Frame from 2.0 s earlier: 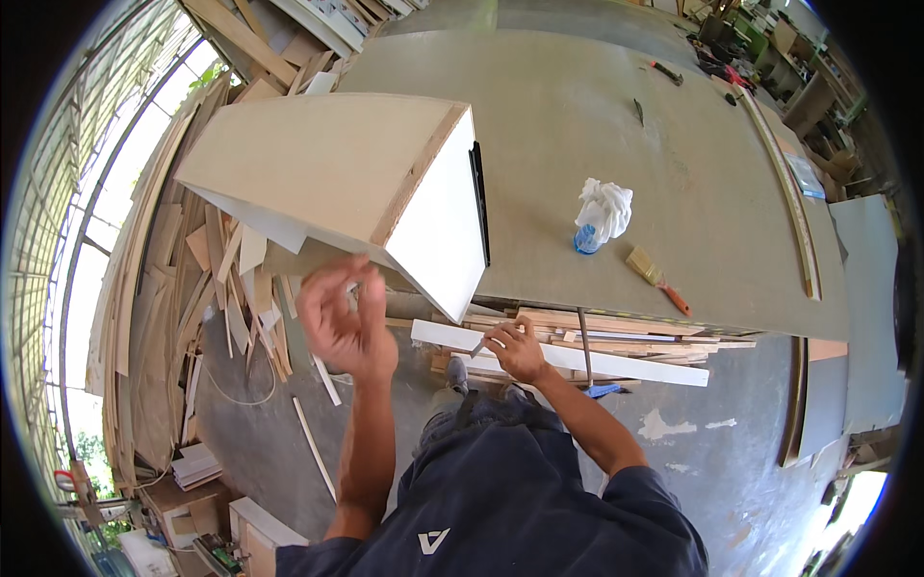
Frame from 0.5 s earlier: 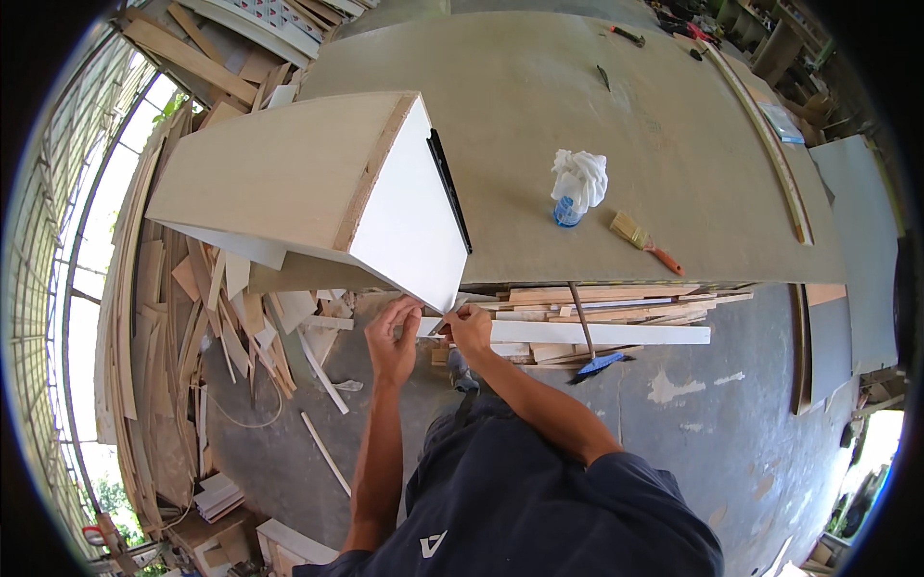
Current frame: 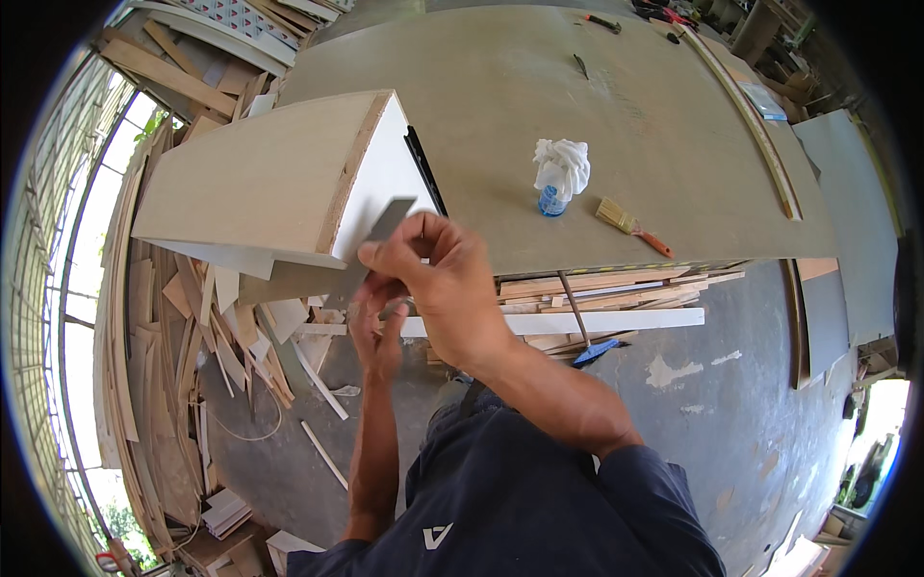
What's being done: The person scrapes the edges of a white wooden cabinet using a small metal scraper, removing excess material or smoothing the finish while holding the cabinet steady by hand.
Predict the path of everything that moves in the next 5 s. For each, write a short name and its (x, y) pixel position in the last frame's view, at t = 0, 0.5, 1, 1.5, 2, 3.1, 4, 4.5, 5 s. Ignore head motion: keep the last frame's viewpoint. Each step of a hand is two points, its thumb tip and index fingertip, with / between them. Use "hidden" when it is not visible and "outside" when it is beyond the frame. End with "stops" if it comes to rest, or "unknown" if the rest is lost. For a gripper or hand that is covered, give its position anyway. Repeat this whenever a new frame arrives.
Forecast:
small flat metal scraper: (383, 231) (513, 320) (518, 313) (478, 284) (465, 247) (456, 262) (428, 133) (444, 149) (440, 149)
left hand: (403, 301)/(393, 277) (431, 294)/(421, 290) (426, 284)/(413, 280) (420, 281)/(396, 274) (429, 300)/(413, 285) (284, 184)/(300, 103) (292, 140)/(315, 79) (302, 134)/(319, 79) (312, 128)/(331, 76)
right hand: (368, 248)/(385, 252) (512, 316)/(512, 319) (515, 310)/(515, 313) (475, 289)/(476, 287) (460, 264)/(464, 256) (466, 263)/(450, 252) (430, 165)/(417, 142) (446, 172)/(438, 164) (449, 170)/(438, 165)

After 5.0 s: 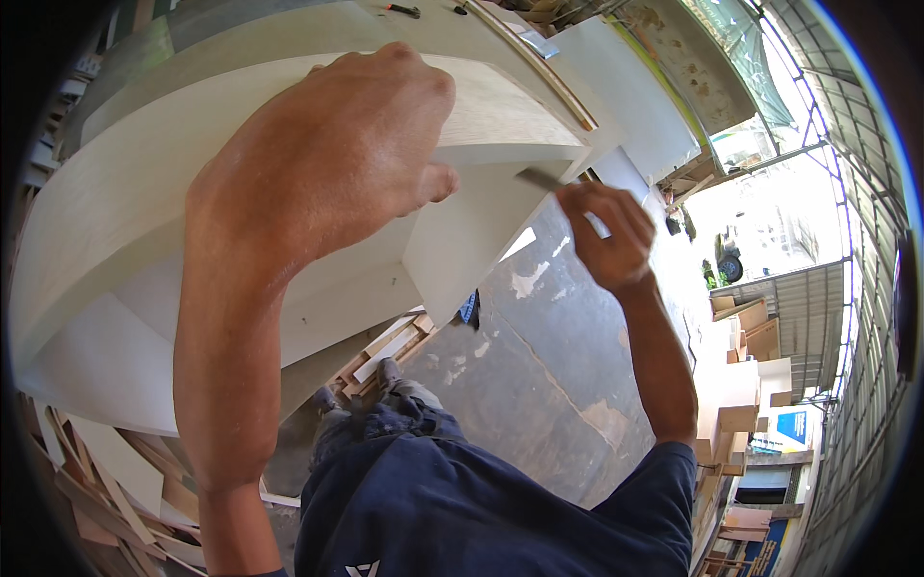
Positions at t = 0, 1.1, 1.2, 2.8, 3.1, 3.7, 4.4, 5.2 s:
small flat metal scraper: (547, 182) (565, 184) (569, 166) (577, 192) (577, 187) (506, 270) (560, 233) (561, 150)
left hand: (428, 166)/(420, 88) (450, 182)/(443, 106) (445, 175)/(437, 99) (468, 189)/(456, 128) (463, 189)/(446, 131) (461, 187)/(444, 122) (452, 190)/(445, 113) (422, 149)/(413, 75)
right hand: (565, 199)/(571, 198) (573, 196)/(578, 195) (575, 186)/(580, 183) (579, 210)/(579, 205) (586, 208)/(583, 197) (527, 275)/(522, 272) (575, 245)/(583, 241) (571, 170)/(573, 163)

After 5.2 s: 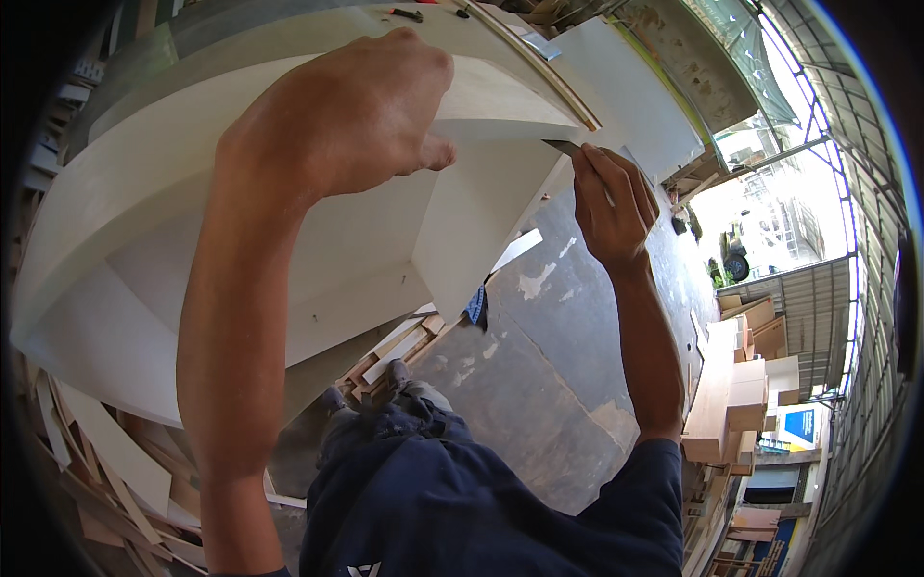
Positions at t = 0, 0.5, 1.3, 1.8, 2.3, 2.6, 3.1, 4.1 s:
small flat metal scraper: (567, 149) (539, 162) (547, 124) (526, 149) (534, 131) (505, 201) (513, 184) (471, 253)
left hand: (433, 147)/(423, 76) (424, 133)/(407, 70) (430, 127)/(412, 75) (429, 124)/(394, 89) (431, 125)/(406, 85) (423, 125)/(415, 98) (435, 129)/(424, 97) (436, 128)/(404, 86)
right hand: (577, 168)/(578, 161) (548, 187)/(551, 179) (569, 152)/(559, 132) (541, 182)/(537, 158) (548, 171)/(545, 153) (525, 217)/(522, 203) (529, 209)/(525, 197) (484, 271)/(482, 265)

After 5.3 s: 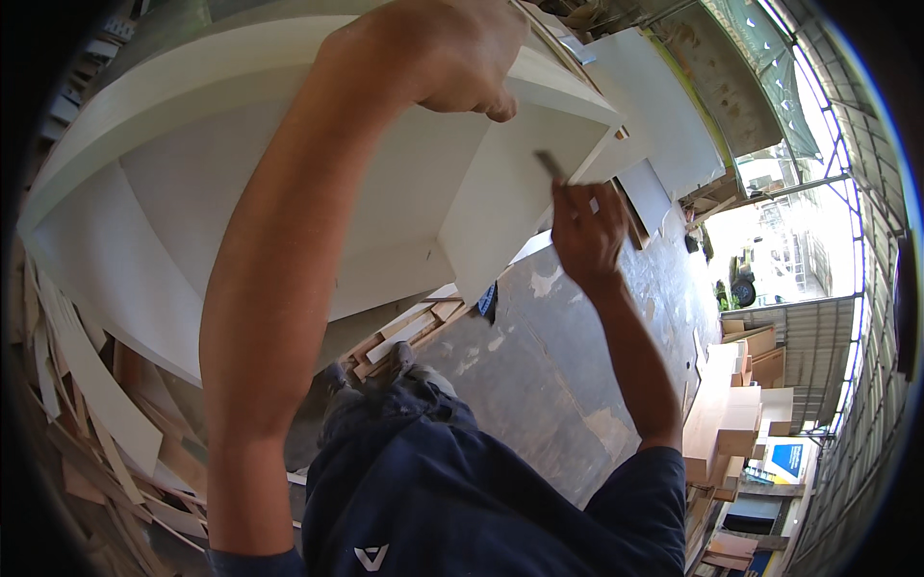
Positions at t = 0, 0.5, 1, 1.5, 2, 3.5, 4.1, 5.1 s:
small flat metal scraper: (552, 167) (548, 168) (544, 185) (531, 211) (481, 313) (536, 354) (579, 291) (563, 265)
left hand: (497, 113)/(471, 71) (504, 119)/(482, 78) (507, 125)/(491, 89) (520, 141)/(504, 101) (538, 206)/(531, 157) (491, 318)/(459, 293) (512, 323)/(510, 287) (509, 339)/(512, 291)
right hand: (557, 204)/(557, 190) (558, 203)/(559, 194) (553, 216)/(554, 207) (540, 242)/(542, 230) (491, 326)/(493, 322) (542, 361)/(540, 363) (591, 305)/(601, 294) (566, 282)/(563, 269)

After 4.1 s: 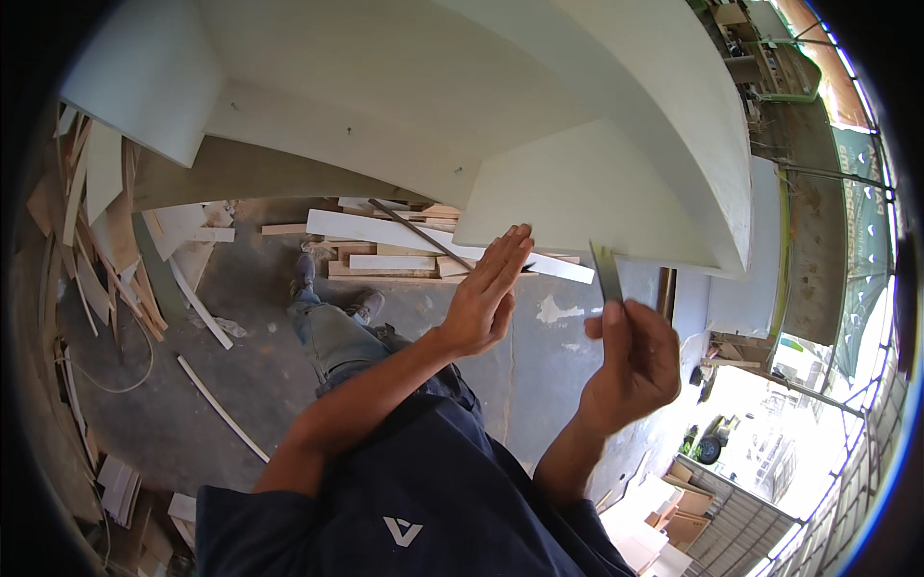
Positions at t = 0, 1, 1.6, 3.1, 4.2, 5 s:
small flat metal scraper: (608, 280) (605, 248) (593, 249) (520, 242) (495, 238) (477, 243)
left hand: (505, 287)/(530, 237) (489, 304)/(528, 249) (489, 303)/(529, 249) (464, 302)/(483, 246) (423, 300)/(457, 263) (344, 281)/(359, 253)
right hand: (612, 307)/(631, 301) (596, 270)/(602, 252) (583, 273)/(588, 253) (523, 259)/(524, 244) (494, 254)/(498, 242) (479, 259)/(482, 245)

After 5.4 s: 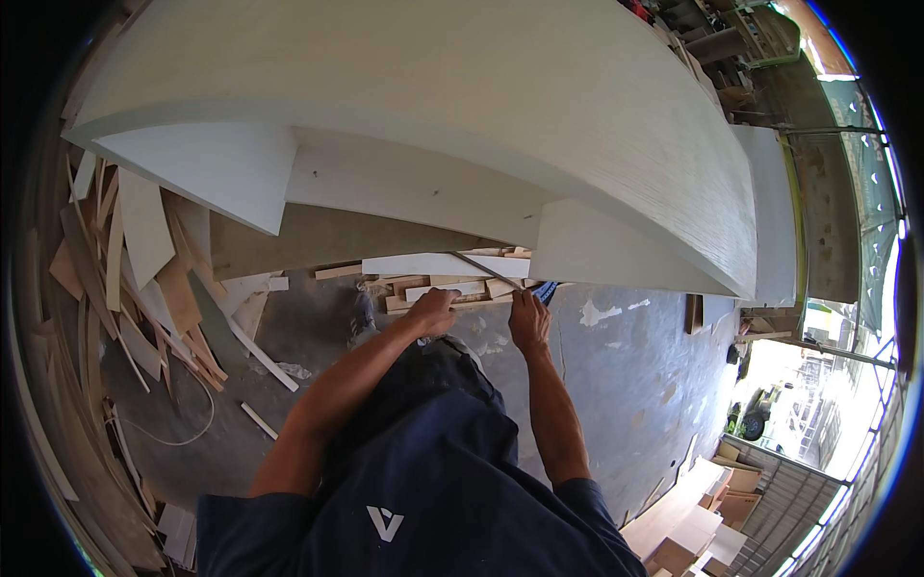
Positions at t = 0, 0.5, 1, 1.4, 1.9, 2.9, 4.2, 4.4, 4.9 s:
small flat metal scraper: (521, 286) (533, 403) (554, 380) (537, 379) (532, 380) hidden hidden hidden hidden
left hand: (454, 313)/(458, 292) (578, 317)/(569, 269) (508, 278)/(511, 275) (497, 253)/(512, 249) (555, 273)/(556, 259) (499, 268)/(504, 272) (525, 272)/(523, 272) (505, 271)/(504, 270) (529, 270)/(526, 268)
right hand: (516, 302)/(516, 296) (537, 401)/(537, 403) (557, 386)/(557, 382) (543, 386)/(540, 380) (540, 387)/(534, 382) (540, 380)/(539, 377) (535, 376)/(530, 371) stops

